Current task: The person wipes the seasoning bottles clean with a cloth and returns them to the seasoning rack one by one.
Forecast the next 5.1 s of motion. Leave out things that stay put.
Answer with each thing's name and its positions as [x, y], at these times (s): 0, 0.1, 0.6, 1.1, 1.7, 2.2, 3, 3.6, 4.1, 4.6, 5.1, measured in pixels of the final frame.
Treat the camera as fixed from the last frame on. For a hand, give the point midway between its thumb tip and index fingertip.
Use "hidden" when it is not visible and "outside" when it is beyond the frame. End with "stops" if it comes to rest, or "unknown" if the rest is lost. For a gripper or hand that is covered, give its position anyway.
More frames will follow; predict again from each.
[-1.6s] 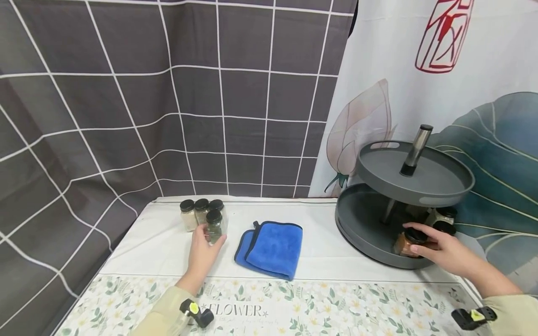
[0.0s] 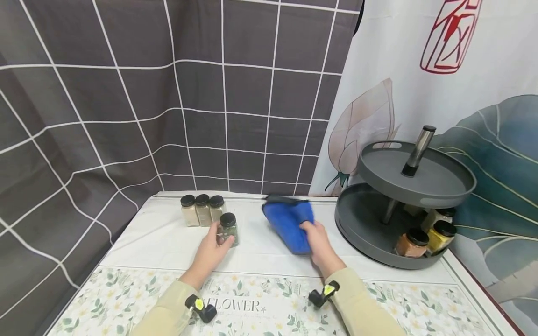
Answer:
green herb jar with black lid: [227, 229] [234, 229] [270, 231] stops
blue cloth: [288, 223] [299, 219] [299, 220] [295, 220] [293, 228] [294, 222] [295, 223] [296, 219] [293, 220] stops
left hand: [230, 229] [237, 231] [273, 233] [273, 233] [274, 234] [275, 235] [274, 238] [273, 238] [273, 233] stops
right hand: [301, 224] [316, 218] [303, 222] [295, 229] stops

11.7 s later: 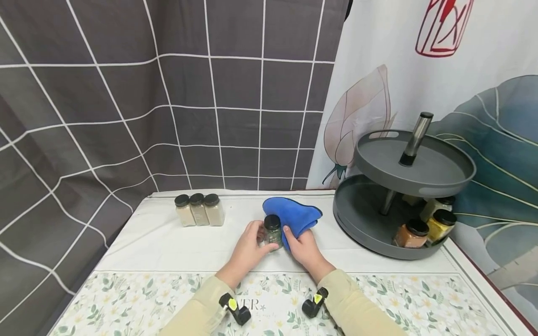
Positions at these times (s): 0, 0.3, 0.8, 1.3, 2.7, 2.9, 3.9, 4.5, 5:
green herb jar with black lid: [272, 231] [273, 231] [271, 232] [271, 230] [233, 188] [238, 192] [237, 192] [252, 199] [247, 210]
blue cloth: [293, 216] [295, 221] [293, 221] [294, 220] [287, 197] [293, 192] [300, 194] [301, 181] [281, 188]
left hand: [276, 236] [273, 237] [273, 238] [274, 233] [237, 184] [245, 187] [246, 188] [260, 199] [267, 207]
right hand: [289, 222] [290, 224] [289, 224] [289, 224] [292, 194] [292, 195] [294, 198] [294, 198] [290, 200]

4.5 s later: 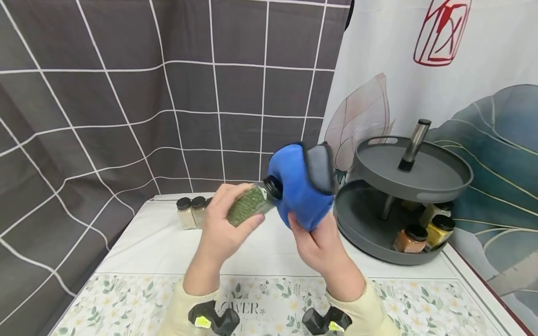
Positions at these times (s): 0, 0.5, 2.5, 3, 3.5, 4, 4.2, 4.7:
green herb jar with black lid: [253, 202] [249, 213] [258, 208] [274, 231] [365, 216] [371, 225] [371, 225] [387, 233]
blue cloth: [302, 184] [282, 190] [261, 246] stops
left hand: [261, 202] [268, 210] [261, 204] [279, 226] [207, 213] [158, 230] [158, 230] [163, 227]

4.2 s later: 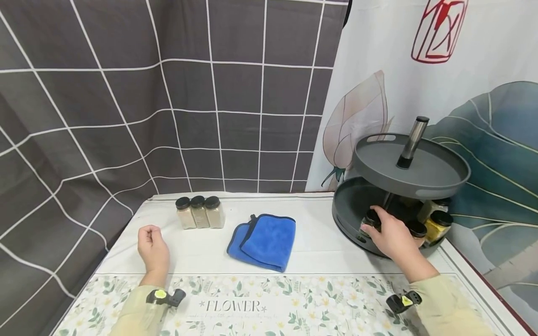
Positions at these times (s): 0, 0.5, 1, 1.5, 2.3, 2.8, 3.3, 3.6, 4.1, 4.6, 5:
green herb jar with black lid: [370, 222] [386, 229] [398, 233] stops
blue cloth: [264, 242] [264, 242] [264, 242] [264, 242] [265, 234] [298, 217] [303, 218] [293, 223] [295, 229] [294, 221] [295, 224]
pale beige spice jar with black lid: [185, 213] [185, 213] [185, 213] [185, 213] [191, 236] [247, 240] [274, 234] stops
left hand: [157, 231] [163, 227] [166, 226] [179, 213] [192, 234] [251, 240] [275, 233] stops
right hand: [373, 217] [384, 225] [400, 227] [370, 238] [271, 245] [312, 214] [306, 220] [294, 233] stops

